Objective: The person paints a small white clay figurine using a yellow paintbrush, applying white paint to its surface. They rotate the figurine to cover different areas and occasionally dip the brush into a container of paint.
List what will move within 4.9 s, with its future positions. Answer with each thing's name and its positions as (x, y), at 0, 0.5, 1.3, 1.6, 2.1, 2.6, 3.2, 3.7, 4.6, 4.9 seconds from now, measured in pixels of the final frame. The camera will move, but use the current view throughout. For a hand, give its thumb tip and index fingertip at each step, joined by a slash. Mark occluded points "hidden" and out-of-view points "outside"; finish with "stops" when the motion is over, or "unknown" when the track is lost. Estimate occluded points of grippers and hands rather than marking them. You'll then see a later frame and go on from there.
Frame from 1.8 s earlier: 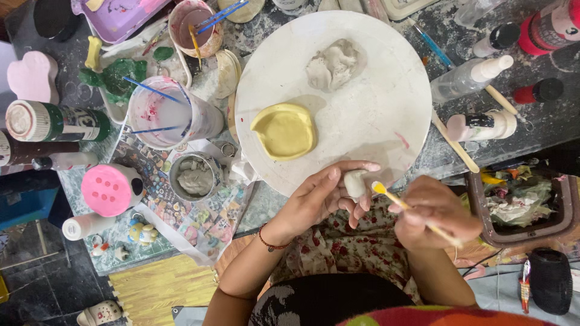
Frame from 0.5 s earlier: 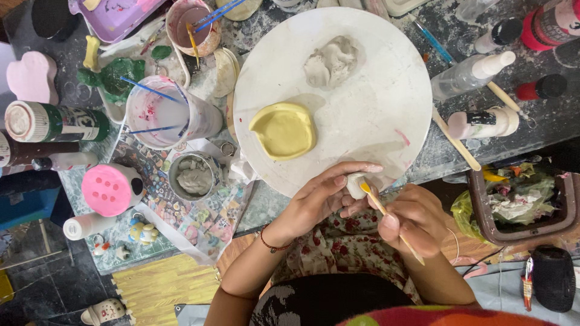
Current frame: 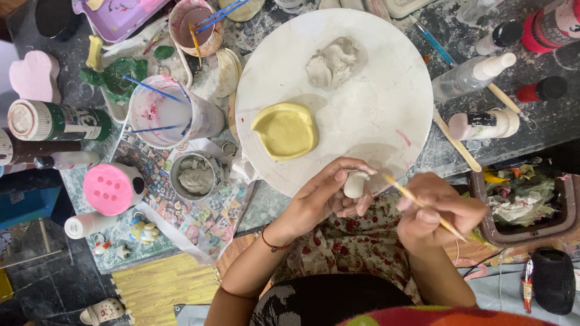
small pale clay figurine: (355, 185) (353, 186) (364, 182) (364, 181) (370, 180) (371, 185) (369, 183) (368, 181) (372, 180) (354, 176)
yellow brush-like sculpting tool: (424, 208) (406, 176) (424, 178) (419, 183) (429, 170) (447, 192) (408, 219) (400, 219) (429, 228) (449, 188)
left hand: (341, 170)/(372, 169) (339, 169)/(364, 176) (349, 180)/(370, 177) (347, 174)/(371, 180) (353, 185)/(377, 170) (370, 205)/(370, 171) (371, 206)/(374, 172) (373, 202)/(372, 168) (372, 201)/(375, 163) (338, 174)/(357, 150)
right hand: (429, 210)/(431, 198) (367, 192)/(391, 189) (370, 196)/(399, 192) (364, 194)/(395, 193) (382, 194)/(414, 179) (454, 218)/(431, 185) (406, 219)/(422, 218) (396, 224)/(414, 221) (417, 232)/(425, 225) (461, 193)/(461, 186)

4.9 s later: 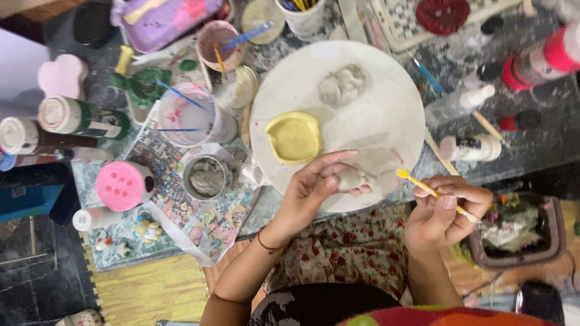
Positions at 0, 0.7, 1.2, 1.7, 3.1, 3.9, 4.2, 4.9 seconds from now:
small pale clay figurine: (351, 180) (315, 183) (291, 195) (274, 194) (208, 170) (216, 174) (204, 163) (237, 114)
yellow brush-like sculpting tool: (438, 196) (442, 213) (410, 252) (377, 250) hidden hidden hidden hidden
left hand: (336, 178)/(354, 157) (294, 146)/(341, 178) (268, 164)/(330, 182) (238, 165)/(315, 178) (127, 116)/(283, 80) (140, 113)/(278, 71) (126, 112)/(267, 64) (173, 69)/(277, 58)
right hand: (448, 199)/(448, 194) (449, 203)/(457, 187) (406, 219)/(447, 193) (370, 190)/(415, 181) outside unknown

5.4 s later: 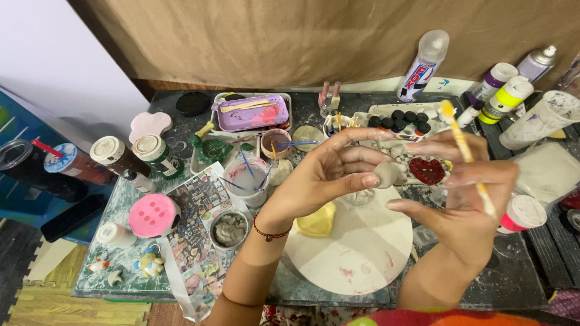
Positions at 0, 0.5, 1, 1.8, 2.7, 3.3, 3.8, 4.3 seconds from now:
small pale clay figurine: (387, 174) (384, 181) (284, 164) (236, 159) (237, 151) (233, 149) (251, 148) (305, 138)
yellow brush-like sculpting tool: (468, 158) (437, 165) (387, 193) (339, 220) stops
blue paintbrush with orange bristles: (295, 143) (295, 143) (295, 143) (295, 143) (288, 151) (288, 156) (310, 150) (490, 184)
left hand: (373, 180)/(386, 133) (372, 193)/(384, 122) (288, 182)/(286, 149) (241, 175)/(233, 134) (247, 163)/(237, 125) (241, 163)/(236, 128) (262, 167)/(253, 122) (303, 161)/(301, 98)
right hand: (390, 203)/(457, 173) (384, 196)/(426, 174) (377, 232)/(379, 219) (252, 186)/(255, 176) (270, 153)/(266, 147) (271, 157)/(268, 150) (296, 155)/(293, 150) (514, 205)/(481, 189)

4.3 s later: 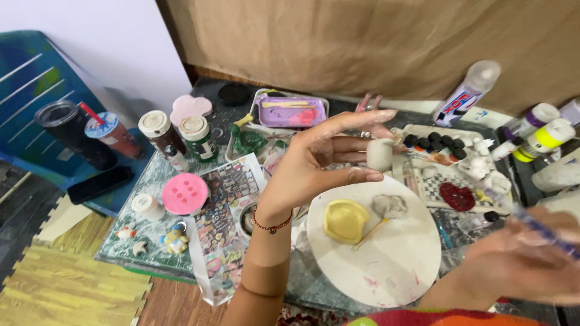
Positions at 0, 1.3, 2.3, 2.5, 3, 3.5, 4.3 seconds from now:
small pale clay figurine: (380, 155) (400, 144) (400, 148) (404, 145) (401, 141) (403, 138) (409, 137)
blue paintbrush with orange bristles: (539, 228) (450, 231) (439, 228) (448, 232) (429, 213) (430, 212) (448, 228)
left hand: (373, 177)/(384, 116) (405, 161)/(396, 122) (407, 167)/(396, 128) (407, 163)/(397, 125) (409, 159)/(397, 117) (408, 155)/(399, 121) (410, 156)/(401, 114)
right hand: (572, 255)/(534, 231) (500, 285)/(510, 271) (472, 278)/(478, 271) (475, 283)/(484, 268) (458, 264)/(465, 266) (461, 262)/(468, 261) (489, 293)/(501, 282)

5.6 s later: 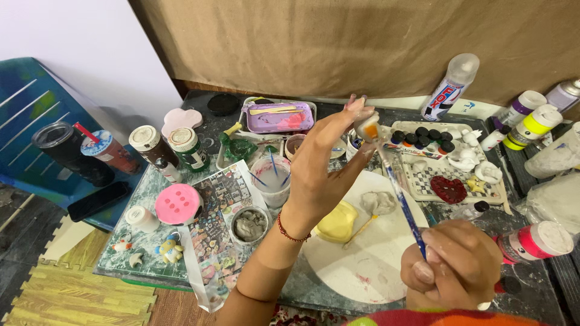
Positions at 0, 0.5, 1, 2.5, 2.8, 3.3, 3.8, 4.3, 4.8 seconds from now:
small pale clay figurine: (366, 126) (366, 127) (371, 134) (376, 134) (371, 131) (377, 134) (377, 137) (380, 144) (377, 137)
blue paintbrush with orange bristles: (403, 205) (401, 209) (445, 216) (430, 216) (416, 216) (419, 214) (456, 222) (434, 221) (458, 228)
left hand: (373, 144)/(355, 108) (372, 144)/(351, 105) (370, 157)/(339, 98) (378, 153)/(354, 107) (374, 151)/(348, 101) (377, 154)/(353, 104) (373, 157)/(349, 100) (375, 166)/(358, 99) (370, 157)/(355, 92)
right hand: (435, 249)/(441, 253) (434, 269)/(437, 262) (488, 273)/(490, 258) (466, 240)/(466, 245) (442, 273)/(449, 261) (445, 270)/(450, 258) (515, 302)/(503, 272) (470, 285)/(467, 261) (517, 300)/(497, 267)

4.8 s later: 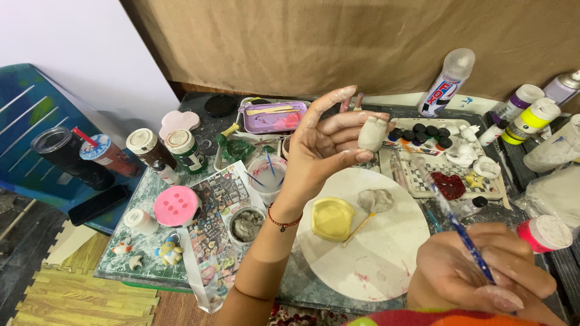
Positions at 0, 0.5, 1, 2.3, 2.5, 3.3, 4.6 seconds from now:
small pale clay figurine: (372, 133) (371, 131) (370, 130) (373, 131) (373, 131) (373, 154) (381, 165)
blue paintbrush with orange bristles: (457, 224) (444, 227) (443, 218) (474, 228) (499, 213) (487, 193) (486, 190)
left hand: (366, 154)/(349, 88) (364, 151)/(347, 86) (362, 150)/(345, 93) (372, 151)/(344, 94) (370, 153)/(345, 96) (372, 174)/(362, 104) (378, 187)/(374, 111)
right hand: (517, 294)/(496, 262) (484, 300)/(471, 262) (489, 295)/(479, 261) (539, 274)/(516, 252) (572, 264)/(521, 240) (569, 236)/(543, 215) outside/(545, 207)

